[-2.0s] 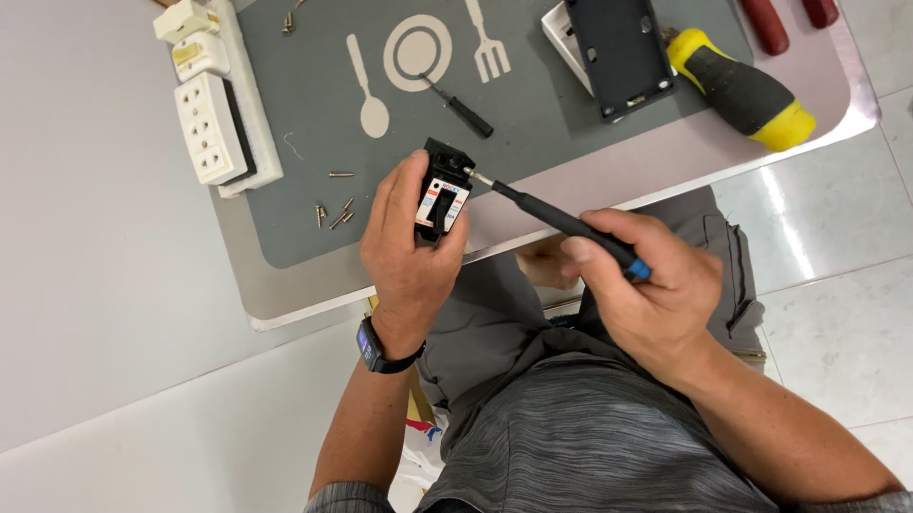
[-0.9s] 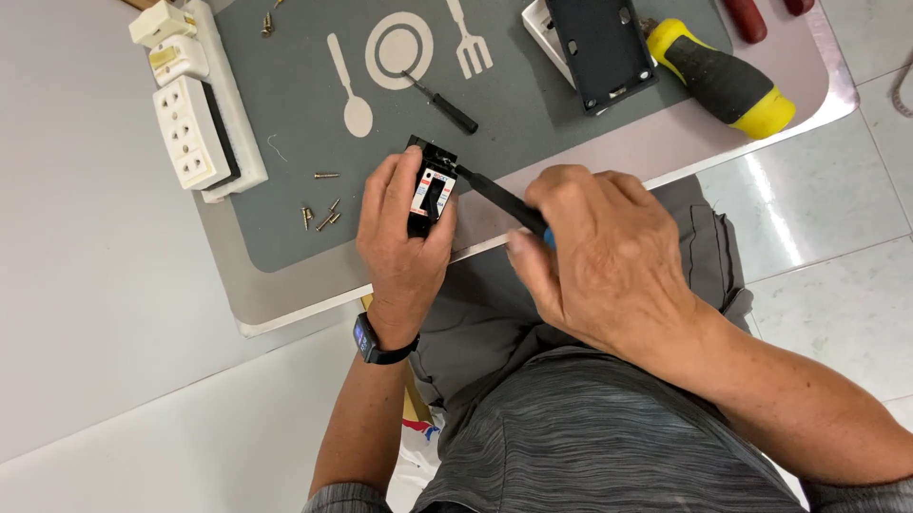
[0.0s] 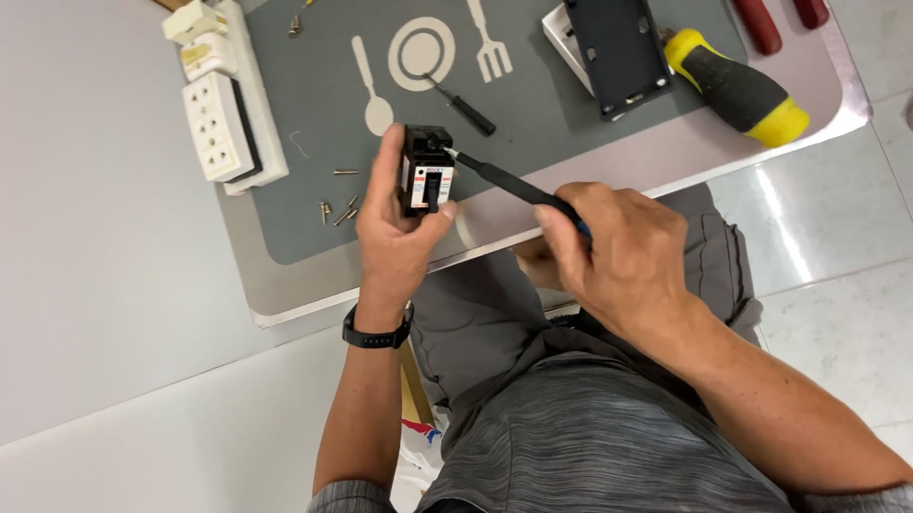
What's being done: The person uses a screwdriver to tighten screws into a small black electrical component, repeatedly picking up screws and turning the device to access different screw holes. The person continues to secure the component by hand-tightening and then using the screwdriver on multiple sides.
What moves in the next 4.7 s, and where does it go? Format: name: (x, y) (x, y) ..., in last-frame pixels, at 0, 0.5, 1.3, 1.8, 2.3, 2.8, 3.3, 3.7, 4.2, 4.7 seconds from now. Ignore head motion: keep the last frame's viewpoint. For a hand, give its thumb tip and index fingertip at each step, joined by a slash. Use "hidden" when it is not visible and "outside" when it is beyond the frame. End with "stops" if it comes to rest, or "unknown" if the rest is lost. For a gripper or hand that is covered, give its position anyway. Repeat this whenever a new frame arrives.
black circuit breaker with white label: (428, 171) (414, 160) (413, 205) (424, 205) (434, 213) (352, 254) (333, 246) (347, 234) (378, 224) (381, 226)
black screwdriver with blue cap: (519, 188) (515, 202) (525, 221) (534, 233) (510, 229) (445, 79) (389, 115) (421, 133) stops
small thin black screwdriver: (464, 107) (464, 107) (464, 107) (464, 107) (464, 107) (464, 107) (464, 107) (458, 96) (525, 190) (436, 255)
left hand: (449, 202)/(395, 131) (435, 185)/(387, 126) (448, 209)/(393, 196) (442, 204)/(404, 191) (460, 217)/(422, 175) (297, 241)/(336, 193) (281, 236)/(313, 193) (300, 223)/(331, 182) (333, 210)/(354, 174) (338, 211)/(351, 179)
right hand: (544, 206)/(560, 204) (534, 227)/(554, 208) (555, 241)/(538, 255) (537, 259)/(530, 257) (517, 249)/(517, 272) (475, 118)/(451, 85) (404, 121)/(398, 122) (451, 101)/(464, 92) (473, 169)/(467, 170) (404, 254)/(399, 240)

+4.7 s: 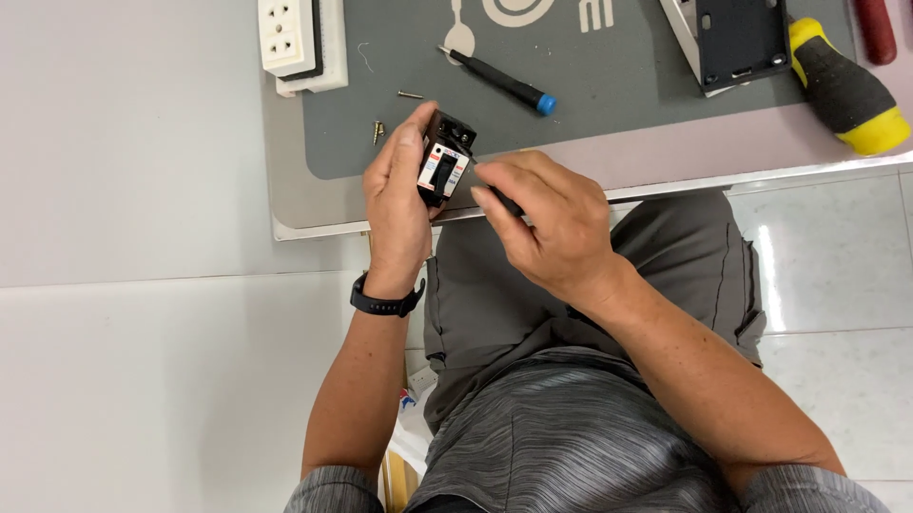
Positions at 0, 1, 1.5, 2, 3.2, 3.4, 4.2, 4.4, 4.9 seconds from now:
black circuit breaker with white label: (445, 160) (450, 158) (465, 163) (469, 169) (461, 150) (468, 150) (478, 157) stops
small thin black screwdriver: (502, 197) (535, 139) (505, 179) (528, 186) (496, 151) (502, 147) (560, 161) (561, 155) (521, 184)
left hand: (408, 131)/(426, 104) (426, 122)/(448, 114) (435, 127)/(450, 112) (442, 142)/(450, 116) (436, 124)/(453, 114) (441, 128)/(456, 117) (450, 125)/(465, 119) (446, 126)/(462, 120) (442, 128)/(459, 129)
right hand: (477, 184)/(476, 168) (532, 132)/(519, 131) (489, 183)/(488, 169) (508, 172)/(499, 166) (486, 176)/(489, 163) (487, 172)/(489, 163) (543, 149)/(530, 148) (551, 146)/(531, 152) (513, 210)/(508, 194)

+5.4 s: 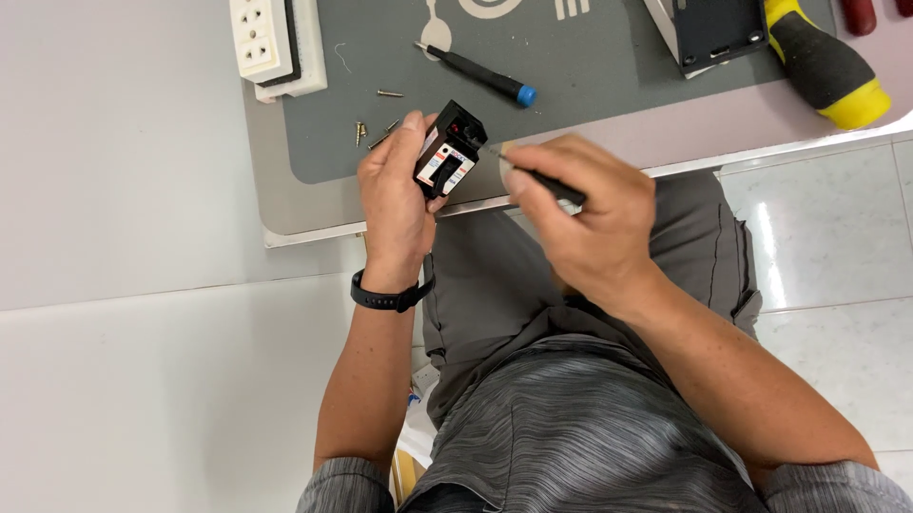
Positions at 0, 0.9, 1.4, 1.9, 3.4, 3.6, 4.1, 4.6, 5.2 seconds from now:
black circuit breaker with white label: (449, 150) (451, 150) (450, 140) (459, 139) (434, 128) stops
small thin black screwdriver: (538, 177) (517, 174) (541, 157) (527, 149) (504, 110) (488, 107) (497, 110) (486, 108) (488, 100)
left hand: (415, 117)/(446, 126) (418, 114)/(442, 120) (417, 102)/(442, 112) (436, 118)/(440, 108) (404, 112)/(412, 95) (408, 113)/(414, 95) (403, 113)/(417, 98) stops
right hand: (511, 166)/(505, 160) (491, 155)/(491, 144) (518, 150)/(522, 145) (524, 136)/(518, 136) (491, 109)/(496, 89) (505, 102)/(486, 86) (484, 110)/(479, 95) (487, 102)/(480, 91) (484, 100)/(479, 84)

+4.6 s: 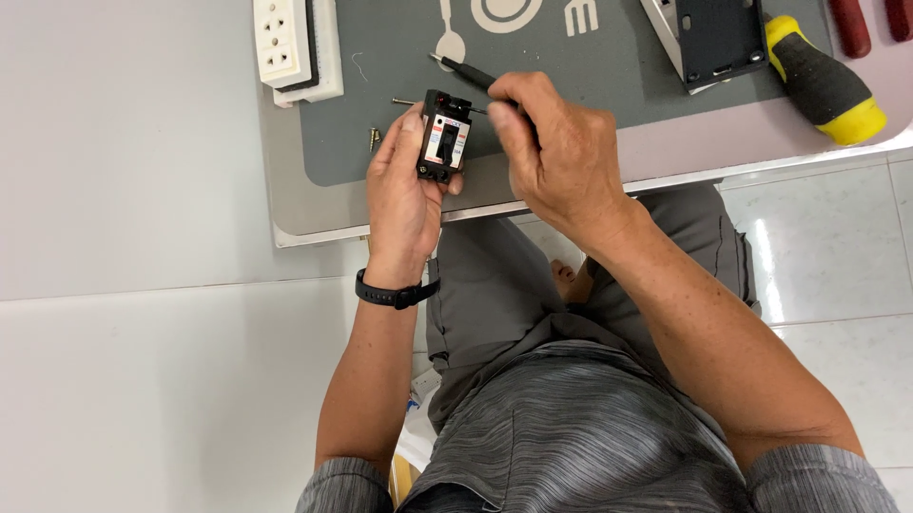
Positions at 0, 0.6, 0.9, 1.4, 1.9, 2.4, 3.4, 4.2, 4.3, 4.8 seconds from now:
black circuit breaker with white label: (444, 137) (449, 136) (447, 136) (439, 126) (403, 78) (354, 69) (435, 113) stops
small thin black screwdriver: (502, 115) (504, 108) (522, 104) (505, 96) (546, 75) (562, 58) (497, 166) (488, 161) (494, 161) (487, 154)
left hand: (413, 118)/(432, 104) (418, 118)/(430, 101) (418, 119)/(427, 99) (411, 113)/(421, 96) (398, 65)/(390, 45) (330, 54)/(346, 43) (403, 94)/(436, 90) (416, 104)/(414, 68) stops
right hand: (503, 110)/(498, 99) (500, 108)/(496, 92) (514, 95)/(505, 72) (504, 100)/(490, 72) (548, 69)/(534, 54) (562, 59)/(551, 43) (483, 162)/(482, 164) (493, 161)/(476, 143) (492, 163)/(481, 144) (496, 143)/(487, 129)

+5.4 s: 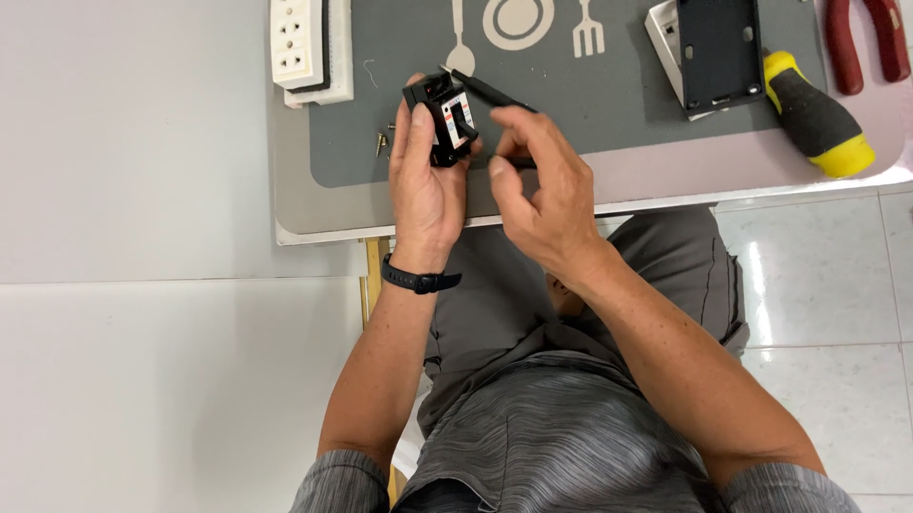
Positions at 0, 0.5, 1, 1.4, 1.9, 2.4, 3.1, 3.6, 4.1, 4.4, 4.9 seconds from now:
black circuit breaker with white label: (444, 120) (411, 89) (385, 36) (377, 69) (435, 110) (438, 115) (443, 121) (445, 122) (446, 146) (450, 136) (374, 136)
small thin black screwdriver: (511, 162) (519, 125) (536, 111) (551, 108) (519, 167) (502, 168) (585, 169) (554, 104) (561, 103) (553, 99) (550, 100)
left hand: (420, 113)/(421, 80) (384, 74)/(400, 66) (394, 40)/outside (347, 57)/(361, 41) (404, 95)/(421, 62) (407, 100)/(423, 66) (413, 113)/(428, 70) (427, 121)/(440, 76) (415, 128)/(467, 95) (405, 109)/(451, 80) (351, 114)/(390, 112)
right hand: (503, 157)/(495, 120) (493, 126)/(484, 115) (511, 114)/(501, 109) (523, 111)/(526, 96) (506, 168)/(505, 169) (497, 162)/(489, 171) (575, 137)/(555, 122) (571, 107)/(560, 98) (566, 106)/(560, 92) (567, 111)/(561, 96) (542, 107)/(557, 86)

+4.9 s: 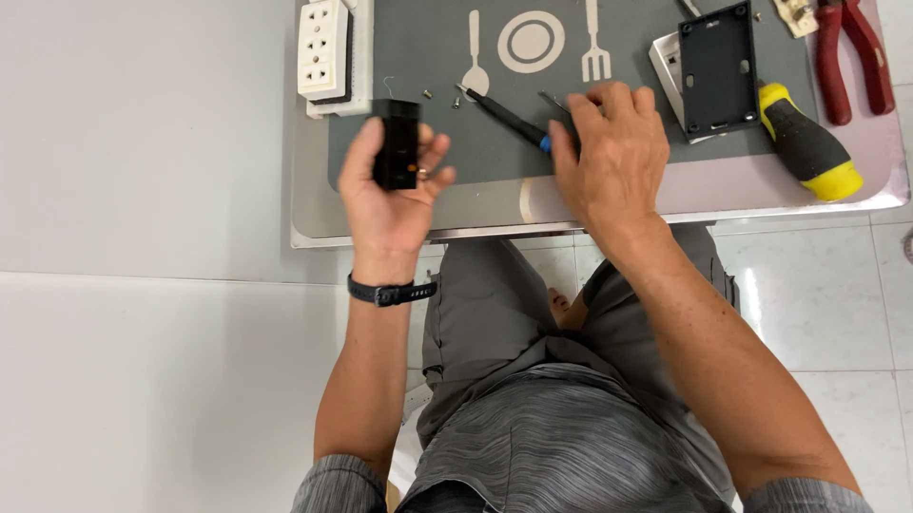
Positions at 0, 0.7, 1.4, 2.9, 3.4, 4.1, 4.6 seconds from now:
black circuit breaker with white label: (397, 144) (449, 144) (477, 147) (475, 136) (465, 133) stops
black screwdriver with blue cap: (509, 120) (543, 168) (536, 137) (518, 118) (509, 114) (498, 103) (481, 106)
left hand: (377, 123)/(413, 123) (424, 116)/(446, 96) (466, 123)/(471, 96) (453, 115)/(462, 94) (445, 112)/(460, 93) (442, 110)/(463, 117) (447, 108)/(471, 112)
right hand: (554, 125)/(569, 106) (564, 178)/(573, 168) (556, 123)/(559, 122) (526, 101)/(548, 77) (517, 98)/(540, 91) (503, 105)/(491, 83) (510, 74)/(482, 59)

